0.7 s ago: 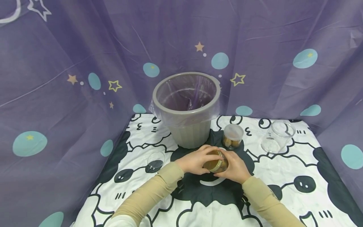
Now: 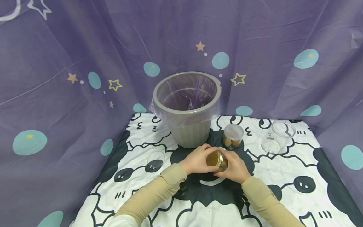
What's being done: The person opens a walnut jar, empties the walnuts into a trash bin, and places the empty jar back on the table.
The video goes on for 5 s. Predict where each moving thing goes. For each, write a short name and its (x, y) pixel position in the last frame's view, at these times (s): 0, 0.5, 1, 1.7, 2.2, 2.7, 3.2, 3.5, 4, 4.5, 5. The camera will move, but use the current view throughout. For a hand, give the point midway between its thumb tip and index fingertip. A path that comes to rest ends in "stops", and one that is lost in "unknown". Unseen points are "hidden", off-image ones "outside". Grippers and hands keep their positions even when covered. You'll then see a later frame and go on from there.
clear plastic screw-top jar: (223, 163) (223, 163) (223, 164) (222, 162) (225, 159) (230, 157) (233, 157) (233, 156) stops
gold metal jar lid: (214, 160) (214, 159) (213, 161) (210, 159) (204, 160) (199, 162) (195, 163) (193, 163) (189, 164) (186, 165) (185, 166)
bunch of walnuts: hidden hidden hidden (221, 161) (224, 159) (227, 157) (230, 157) (231, 156) stops
left hand: (215, 159) (214, 158) (212, 165) (211, 159) (206, 159) (200, 160) (195, 161) (193, 162) (187, 162) (183, 164) (182, 166)
right hand: (211, 162) (212, 162) (212, 162) (213, 162) (220, 160) (225, 158) (227, 158) (228, 158) (229, 158) stops

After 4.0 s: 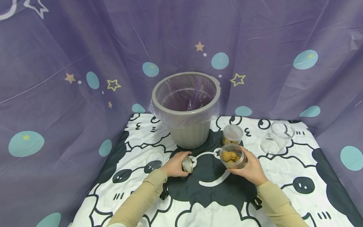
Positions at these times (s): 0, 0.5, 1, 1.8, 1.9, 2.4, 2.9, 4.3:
clear plastic screw-top jar: (234, 157) (235, 157) (235, 157) (236, 158) (236, 158) (236, 158) (236, 157) (240, 131)
bunch of walnuts: (231, 157) (233, 157) (233, 157) (234, 158) (234, 158) (234, 158) (234, 157) (238, 131)
left hand: (186, 163) (182, 165) (181, 166) (166, 141) (162, 137) (145, 120) (150, 108) (169, 110)

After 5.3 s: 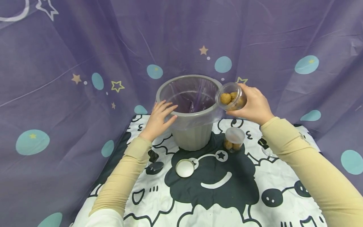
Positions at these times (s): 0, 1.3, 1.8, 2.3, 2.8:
clear plastic screw-top jar: (232, 97) (219, 93) (217, 94) (215, 94) (212, 93)
bunch of walnuts: (230, 98) (218, 100) (217, 99) (216, 99) (212, 98)
right hand: (227, 100) (214, 94) (213, 94) (212, 94) (206, 92)

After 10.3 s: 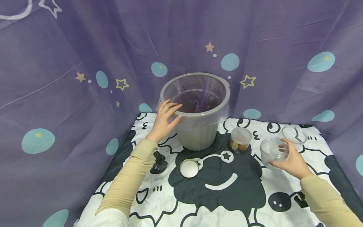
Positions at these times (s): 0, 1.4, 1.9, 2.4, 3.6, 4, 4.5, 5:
clear plastic screw-top jar: (274, 153) (280, 165) stops
right hand: (271, 150) (277, 163) (276, 154) (260, 137) (248, 140) (246, 141) (243, 142) (237, 141)

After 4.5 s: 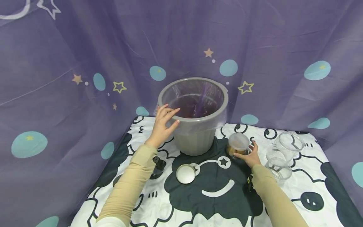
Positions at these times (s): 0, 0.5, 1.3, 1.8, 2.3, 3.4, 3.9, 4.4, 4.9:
walnut container with frosted lid: (238, 145) (238, 145) (239, 146) (239, 147) (239, 145) (238, 138) (233, 144) (224, 151) (218, 155)
right hand: (241, 147) (234, 146) (235, 147) (235, 148) (235, 146) (234, 139) (229, 145) (220, 151) (214, 155)

